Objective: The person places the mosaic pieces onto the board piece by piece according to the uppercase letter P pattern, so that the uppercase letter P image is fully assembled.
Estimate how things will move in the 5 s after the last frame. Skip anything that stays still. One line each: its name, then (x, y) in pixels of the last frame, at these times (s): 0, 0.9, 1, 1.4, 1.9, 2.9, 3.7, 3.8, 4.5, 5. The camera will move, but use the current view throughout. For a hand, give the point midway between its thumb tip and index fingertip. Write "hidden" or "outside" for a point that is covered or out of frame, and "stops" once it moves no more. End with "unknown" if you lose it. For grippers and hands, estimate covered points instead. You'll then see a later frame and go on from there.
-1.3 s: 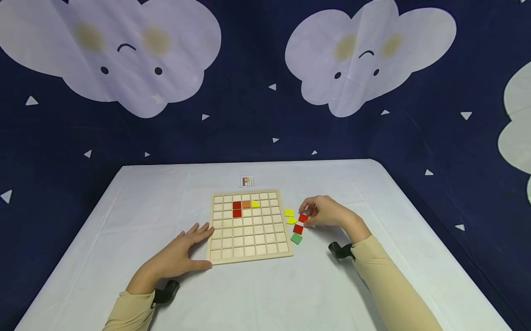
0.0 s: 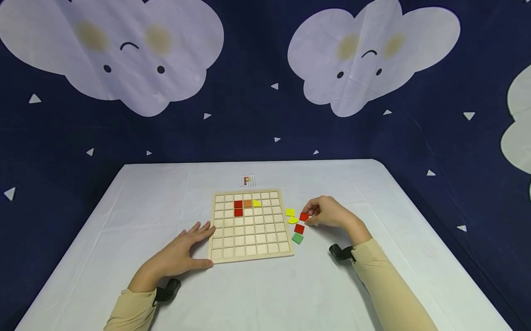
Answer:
red square mosaic tile: (304, 217) (304, 215) (303, 213) (296, 209) (280, 206) (250, 212) (239, 220) stops
right hand: (306, 220) (306, 218) (305, 217) (299, 212) (282, 209) (252, 215) (242, 222) stops

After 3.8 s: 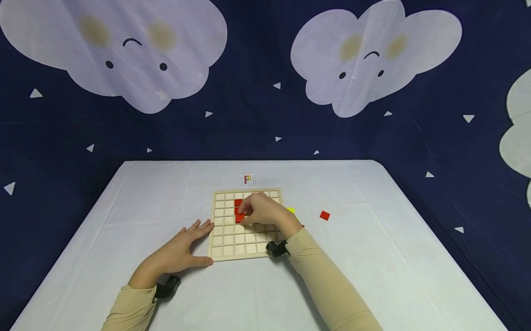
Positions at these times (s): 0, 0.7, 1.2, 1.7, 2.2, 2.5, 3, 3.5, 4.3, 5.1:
right hand: (241, 221) (240, 222) (241, 222) (253, 214) (275, 210) (288, 213) (298, 221) (300, 226) (305, 226) (309, 229)

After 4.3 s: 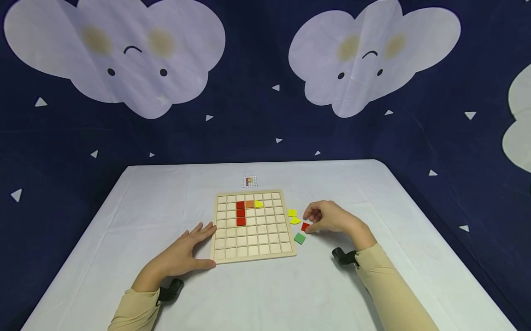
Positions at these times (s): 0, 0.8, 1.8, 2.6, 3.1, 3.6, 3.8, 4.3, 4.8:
red square mosaic tile: (305, 227) (306, 226) (279, 218) (251, 222) (245, 224) (240, 225) (240, 226) (241, 229) (241, 230)
right hand: (307, 227) (311, 230) (285, 220) (256, 224) (249, 228) (244, 228) (244, 228) (245, 232) (244, 233)

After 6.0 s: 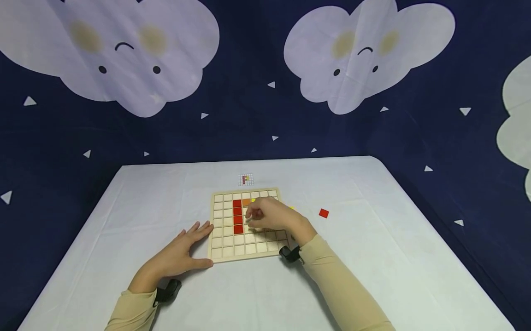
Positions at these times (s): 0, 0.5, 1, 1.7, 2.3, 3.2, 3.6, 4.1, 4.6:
red square mosaic tile: (324, 213) (324, 213) (324, 213) (324, 213) (324, 213) (322, 211) (311, 211) (290, 212) (271, 219)
right hand: (250, 223) (298, 206) (324, 210) (329, 215) (329, 215) (325, 214) (315, 213) (294, 215) (275, 221)

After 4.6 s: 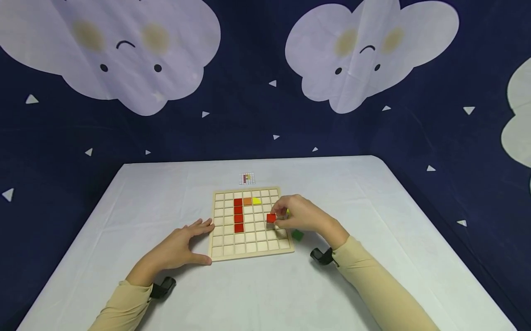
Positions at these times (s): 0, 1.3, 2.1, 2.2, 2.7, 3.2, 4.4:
red square mosaic tile: (271, 218) (241, 236) stops
right hand: (275, 220) (245, 238) (242, 238) (242, 238) (241, 240) (242, 238) (302, 233)

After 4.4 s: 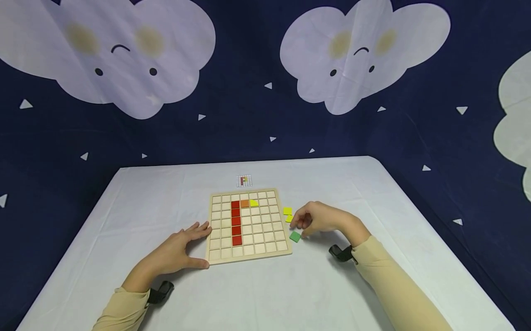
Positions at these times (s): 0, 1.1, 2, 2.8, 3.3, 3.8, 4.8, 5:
green square mosaic tile: (295, 236) (295, 237) (294, 233) (283, 224) (274, 220) (259, 220) (247, 220) (247, 220)
right hand: (299, 234) (300, 239) (299, 236) (287, 228) (278, 224) (263, 223) (250, 223) (250, 223)

